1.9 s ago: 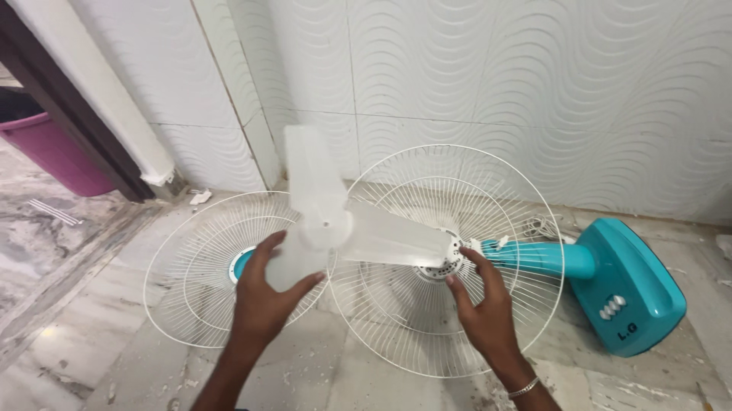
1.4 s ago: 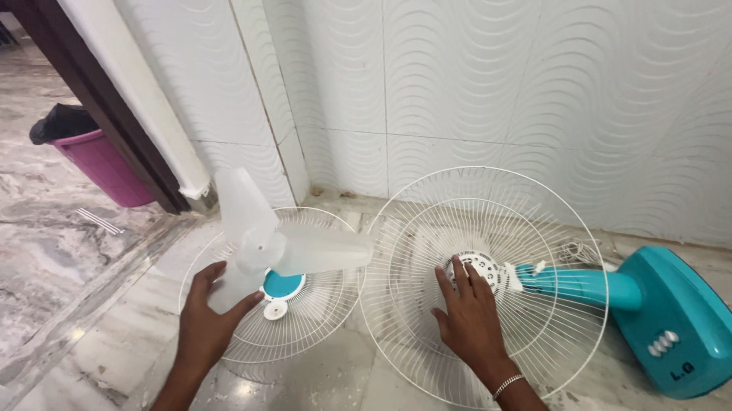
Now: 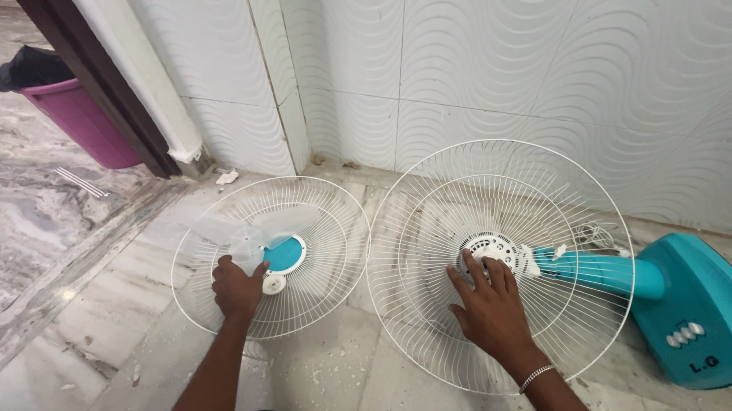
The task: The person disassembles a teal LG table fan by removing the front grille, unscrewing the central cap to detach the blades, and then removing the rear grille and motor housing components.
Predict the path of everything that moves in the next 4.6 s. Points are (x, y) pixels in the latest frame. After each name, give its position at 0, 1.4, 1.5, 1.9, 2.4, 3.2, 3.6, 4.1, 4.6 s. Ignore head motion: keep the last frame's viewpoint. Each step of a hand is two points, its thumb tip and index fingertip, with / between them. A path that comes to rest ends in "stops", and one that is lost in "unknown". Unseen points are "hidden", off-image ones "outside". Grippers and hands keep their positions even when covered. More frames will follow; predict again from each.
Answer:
translucent three-blade fan propeller: (248, 245) (270, 250) (271, 251) (270, 249) (273, 249) (281, 245) stops
left hand: (268, 266)/(228, 260) (286, 294)/(277, 271) (284, 296)/(278, 284) (287, 291)/(284, 294) (306, 298)/(302, 288) (394, 286)/(358, 243) (398, 290)/(361, 251) (387, 294)/(367, 254) (385, 294)/(368, 251)
right hand: (451, 310)/(448, 266) (453, 311)/(449, 269) (453, 311)/(449, 269) (452, 311)/(449, 268) (453, 311)/(449, 269) (547, 335)/(562, 287) (701, 366)/outside (716, 370)/outside (716, 378)/outside

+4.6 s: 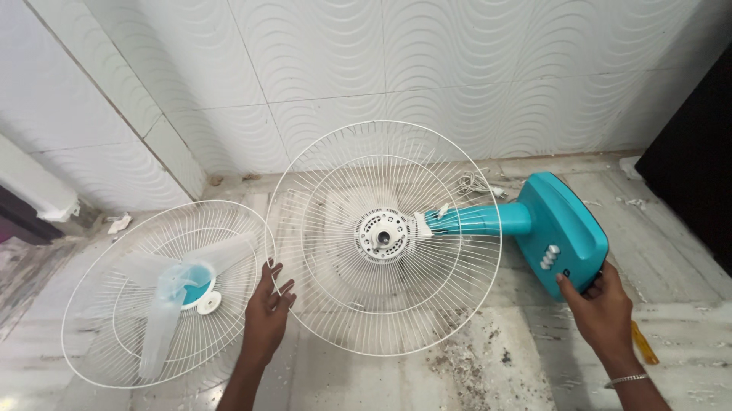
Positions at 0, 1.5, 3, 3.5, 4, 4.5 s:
left hand: (290, 296)/(265, 261) (283, 284)/(267, 264) (379, 255)/(367, 235) (393, 254)/(385, 233) (400, 235)/(378, 232) (399, 248)/(375, 234)
right hand: (560, 277)/(592, 259) (490, 282)/(492, 253) (486, 265)/(506, 228) stops

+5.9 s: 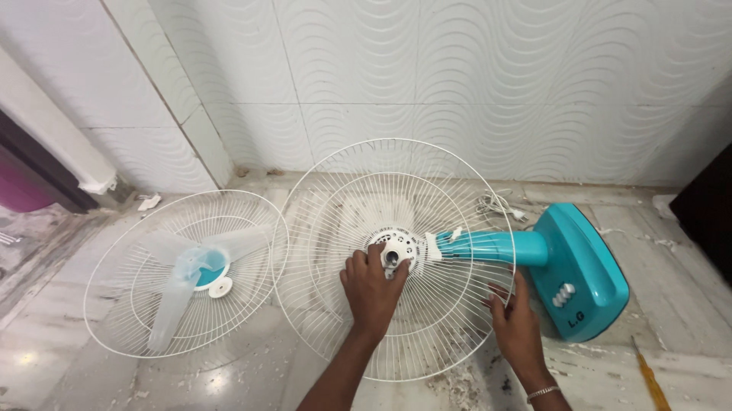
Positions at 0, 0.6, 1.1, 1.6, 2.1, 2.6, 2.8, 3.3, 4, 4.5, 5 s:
left hand: (407, 265)/(383, 248) (389, 276)/(394, 243) (389, 275)/(377, 248) (404, 275)/(375, 254) (387, 278)/(399, 247) (408, 265)/(379, 255) (409, 267)/(379, 251) (393, 274)/(398, 250) (407, 264)/(385, 250) (380, 284)/(389, 241) (387, 270)/(387, 247)

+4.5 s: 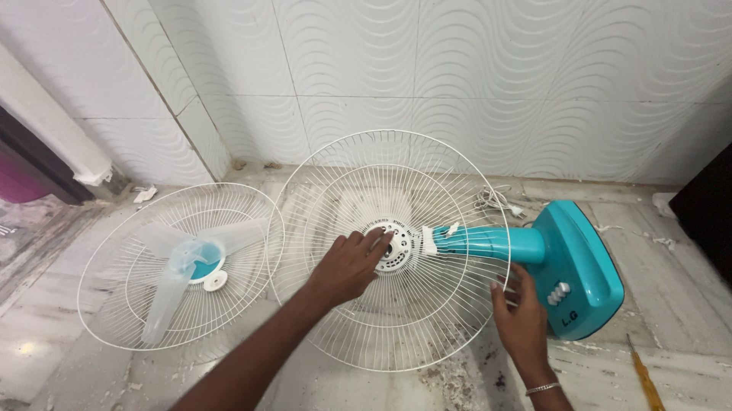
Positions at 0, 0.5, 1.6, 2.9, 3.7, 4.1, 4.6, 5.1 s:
left hand: (376, 277)/(385, 234) (383, 263)/(384, 240) (404, 269)/(390, 237) (402, 253)/(375, 237) (400, 262)/(388, 232) (400, 257)/(390, 226) (376, 256)/(394, 235) (397, 252)/(376, 245)

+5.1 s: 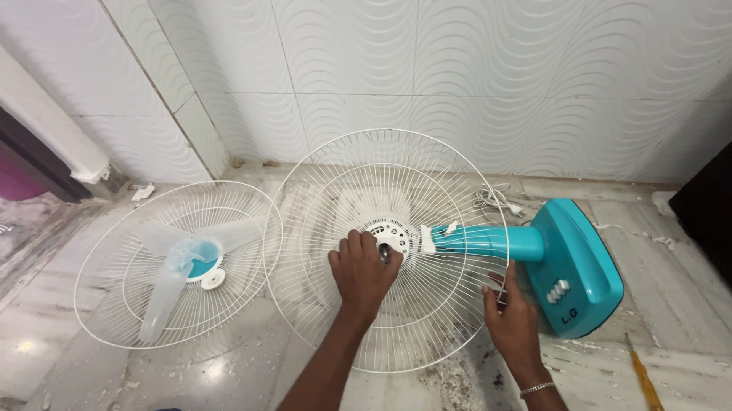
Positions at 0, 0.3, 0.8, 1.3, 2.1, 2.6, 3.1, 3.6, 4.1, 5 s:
left hand: (393, 251)/(372, 244) (389, 268)/(373, 245) (381, 266)/(392, 237) (390, 259)/(388, 236) (397, 245)/(372, 240) (385, 270)/(389, 233) (398, 253)/(374, 243) (387, 271)/(385, 235) (386, 259)/(374, 241) (374, 258)/(385, 239)

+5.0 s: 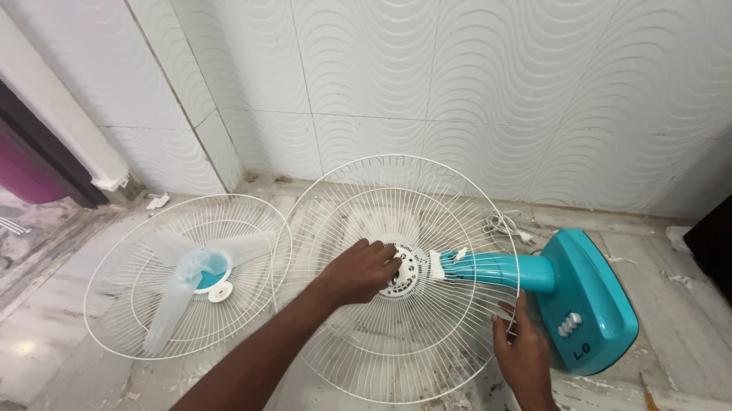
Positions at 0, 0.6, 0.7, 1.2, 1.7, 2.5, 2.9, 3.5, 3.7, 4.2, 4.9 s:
left hand: (384, 279)/(396, 262) (411, 278)/(382, 259) (412, 279)/(381, 259) (396, 279)/(401, 257) (413, 268)/(383, 268) (412, 274)/(383, 256) (411, 281)/(384, 268) (405, 276)/(381, 266) (415, 265)/(386, 280) (385, 284)/(396, 262) (407, 287)/(385, 265)

